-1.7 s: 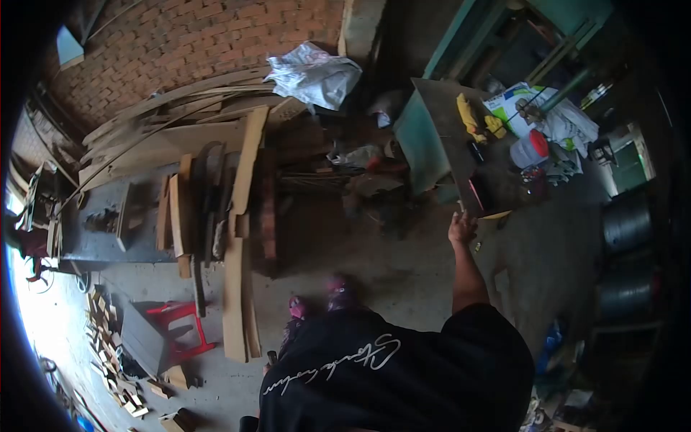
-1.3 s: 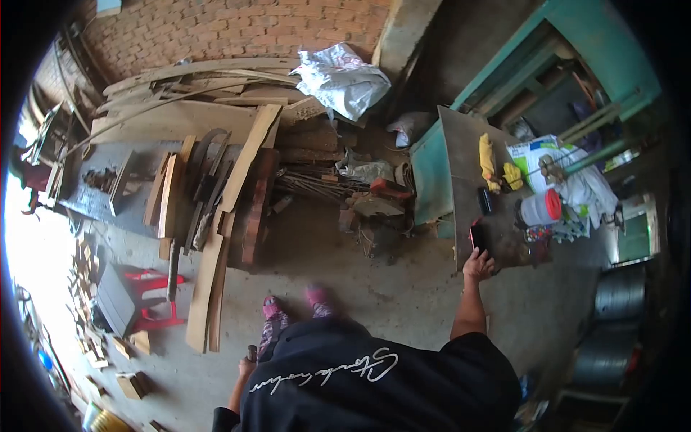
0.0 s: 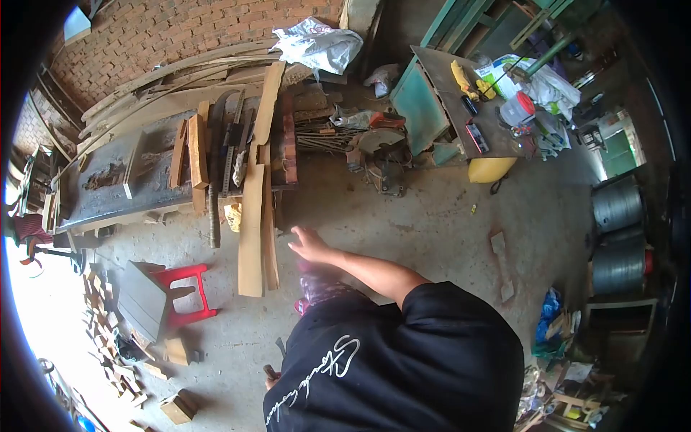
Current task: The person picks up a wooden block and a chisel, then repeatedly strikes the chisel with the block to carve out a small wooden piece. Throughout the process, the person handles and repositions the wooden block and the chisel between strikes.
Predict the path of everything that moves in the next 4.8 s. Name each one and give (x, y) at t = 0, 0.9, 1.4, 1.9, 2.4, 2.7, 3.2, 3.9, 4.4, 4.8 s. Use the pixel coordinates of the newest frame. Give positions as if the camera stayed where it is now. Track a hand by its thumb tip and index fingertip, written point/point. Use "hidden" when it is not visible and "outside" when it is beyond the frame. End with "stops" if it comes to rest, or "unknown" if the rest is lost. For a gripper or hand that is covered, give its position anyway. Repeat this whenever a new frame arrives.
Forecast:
wooden-handled chisel: (274, 368) (185, 350) (169, 331) (143, 290) (107, 242) (93, 217) (78, 183) (86, 192) (89, 220) (94, 215)
small hollowed yellow wood piece: hidden hidden (84, 163) (84, 163) (84, 163) (84, 163) (83, 162) (92, 186) (97, 202) (97, 203)
left hand: (267, 363)/(266, 365) (190, 351)/(187, 347) (172, 334)/(171, 330) (146, 290)/(146, 290) (118, 245)/(119, 248) (101, 246)/(105, 246) (81, 171)/(82, 170) (88, 194)/(87, 193) (94, 212)/(93, 207) (94, 213)/(94, 208)
right hand: (291, 245)/(294, 230) (266, 231)/(282, 223) (240, 245)/(245, 233) (175, 240)/(175, 234) (177, 236)/(181, 235) (153, 207)/(158, 207) (143, 209)/(147, 210) (151, 257)/(152, 249) (147, 235)/(149, 233) (179, 166)/(184, 159)

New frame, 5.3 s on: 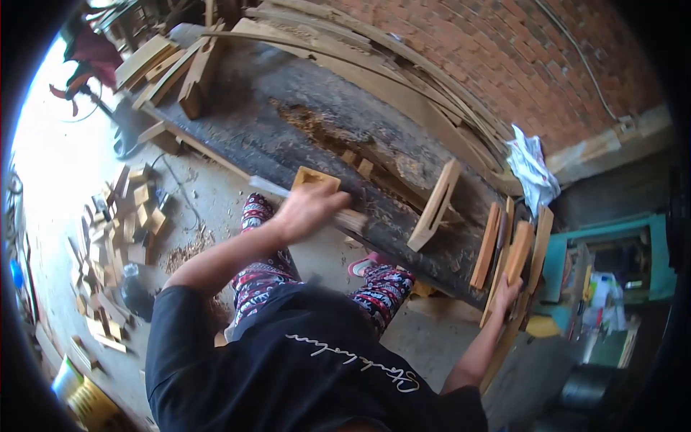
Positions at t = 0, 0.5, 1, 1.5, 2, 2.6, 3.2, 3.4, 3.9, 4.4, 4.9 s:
wooden-handled chisel: (309, 203) (386, 215) (376, 188) (377, 197) (369, 201) (370, 194) (369, 191) (365, 188) (378, 210) (384, 203) (377, 203)
long orange-brown wooden block: (516, 257) (513, 289) (541, 304) (489, 258) (441, 258) (519, 269) (451, 252) (458, 256) (519, 281) (485, 267) (509, 301)
left hand: (331, 211)/(344, 202) (412, 230)/(414, 216) (408, 196)/(400, 182) (412, 210)/(405, 198) (399, 218)/(397, 207) (402, 208)/(399, 197) (401, 203)/(394, 193) (400, 206)/(392, 194) (404, 227)/(403, 216) (413, 219)/(410, 208) (408, 223)/(404, 212)
right hand: (507, 272)/(516, 275) (502, 291)/(516, 279) (513, 301)/(511, 273) (447, 257)/(446, 243) (429, 270)/(431, 257) (493, 291)/(514, 248) (424, 276)/(439, 246) (429, 277)/(454, 237) (485, 299)/(491, 270) (459, 284)/(474, 251) (461, 294)/(485, 257)

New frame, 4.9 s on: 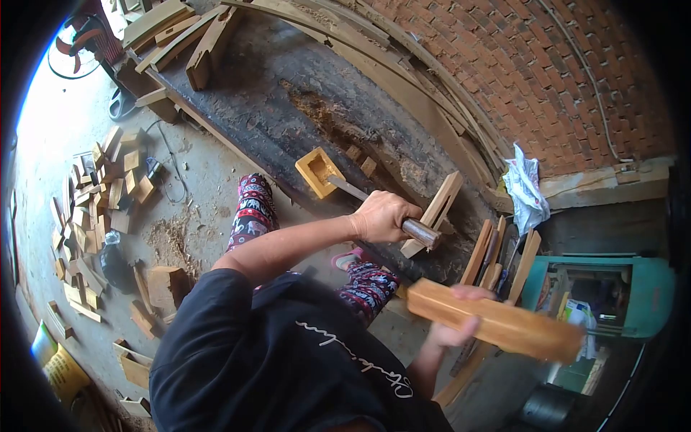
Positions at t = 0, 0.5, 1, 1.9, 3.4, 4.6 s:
wooden-handled chisel: (383, 210) (376, 197) (366, 203) (383, 179) (376, 195) (375, 201)
long orange-brown wooden block: (494, 322) (422, 263) (428, 270) (524, 314) (445, 271) (442, 274)
left hand: (411, 234)/(408, 223) (405, 223)/(405, 213) (391, 229)/(400, 218) (420, 197)/(416, 187) (411, 223)/(401, 210) (401, 225)/(405, 211)
right hand: (454, 312)/(480, 279) (405, 292)/(429, 268) (401, 293)/(430, 273) (484, 327)/(530, 288) (410, 300)/(450, 276) (411, 297)/(440, 275)

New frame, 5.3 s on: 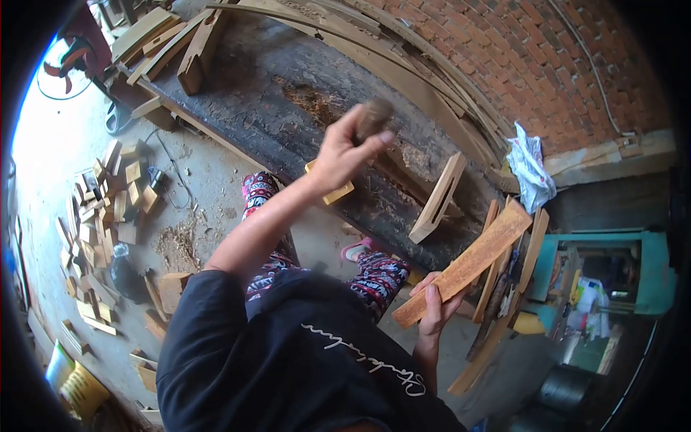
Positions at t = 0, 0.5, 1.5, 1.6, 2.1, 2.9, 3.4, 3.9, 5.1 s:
wooden-handled chisel: (354, 140) (339, 157) (322, 192) (322, 184) (348, 150) (399, 190) (394, 205) (389, 201) (354, 134)
long orange-brown wooden block: (464, 265) (436, 210) (305, 242) (329, 224) (455, 254) (453, 249) (503, 296) (450, 268) (471, 162)
left hand: (392, 138)/(387, 121) (370, 150)/(357, 153) (316, 168)/(305, 180) (316, 159)/(305, 171) (382, 146)/(365, 152) (431, 214)/(431, 200) (428, 232)/(422, 220) (420, 227)/(419, 210) (392, 138)/(380, 134)
right hand: (432, 288)/(464, 259) (414, 259)/(446, 230) (327, 285)/(345, 250) (341, 277)/(366, 243) (432, 281)/(451, 263) (425, 288)/(456, 258) (453, 308)/(483, 275) (405, 306)/(445, 275) (443, 226)/(487, 180)

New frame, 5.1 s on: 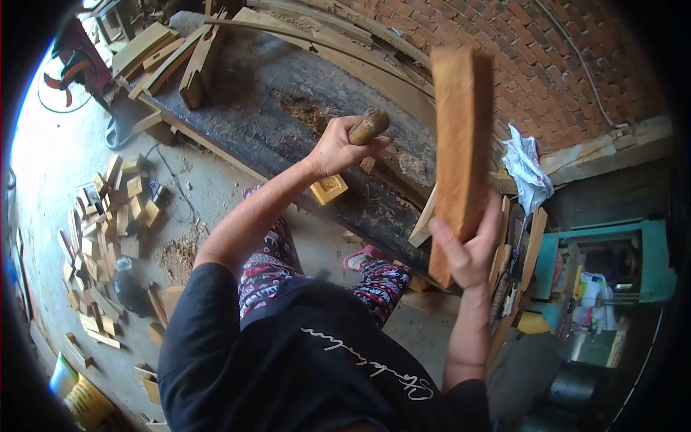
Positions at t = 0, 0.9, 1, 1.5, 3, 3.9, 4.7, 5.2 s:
wooden-handled chisel: (351, 143) (318, 116) (316, 118) (330, 125) (373, 199) (379, 214) (388, 225) (392, 213)
long orange-brown wooden block: (461, 162) (439, 126) (446, 137) (504, 147) (449, 213) (505, 288) (488, 266) (490, 261)
left hand: (387, 145)/(376, 142) (342, 92)/(329, 105) (342, 96)/(328, 109) (359, 113)/(346, 127) (401, 203)/(389, 200) (406, 228)/(408, 220) (423, 239)/(410, 232) (428, 221)/(412, 216)
right hand: (438, 223)/(478, 178) (435, 160)/(445, 130) (445, 173)/(455, 144) (487, 179)/(499, 138) (438, 242)/(438, 223) (457, 300)/(455, 275) (455, 295)/(474, 262) (457, 293)/(466, 267)

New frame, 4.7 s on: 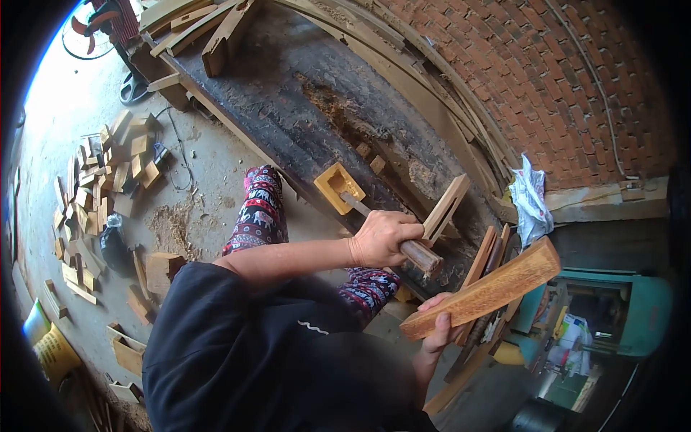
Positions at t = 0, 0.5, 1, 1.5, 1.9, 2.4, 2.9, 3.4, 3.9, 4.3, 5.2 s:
wooden-handled chisel: (391, 231) (396, 220) (387, 224) (380, 236) (391, 208) (393, 205) (394, 210) (388, 214) (377, 209) (374, 220) (348, 119)
long orange-brown wooden block: (483, 292) (485, 287) (502, 334) (464, 287) (516, 315) (482, 311) (455, 270) (515, 320) (487, 340) (432, 291) (456, 253)
left hand: (423, 252)/(412, 242) (431, 235)/(416, 227) (412, 244)/(411, 236) (408, 266)/(400, 253) (425, 220)/(410, 211) (424, 210)/(412, 200) (419, 227)/(411, 218) (413, 232)/(409, 221) (402, 230)/(403, 219) (395, 244)/(396, 235) (368, 129)/(360, 108)
right hand: (445, 315)/(469, 284) (447, 313)/(460, 288) (443, 319)/(453, 299) (432, 315)/(455, 286) (472, 327)/(470, 300) (423, 302)/(450, 276) (425, 298)/(457, 275) (462, 327)/(479, 297) (423, 316)/(443, 297) (396, 317)/(424, 295) (408, 288)/(434, 264)

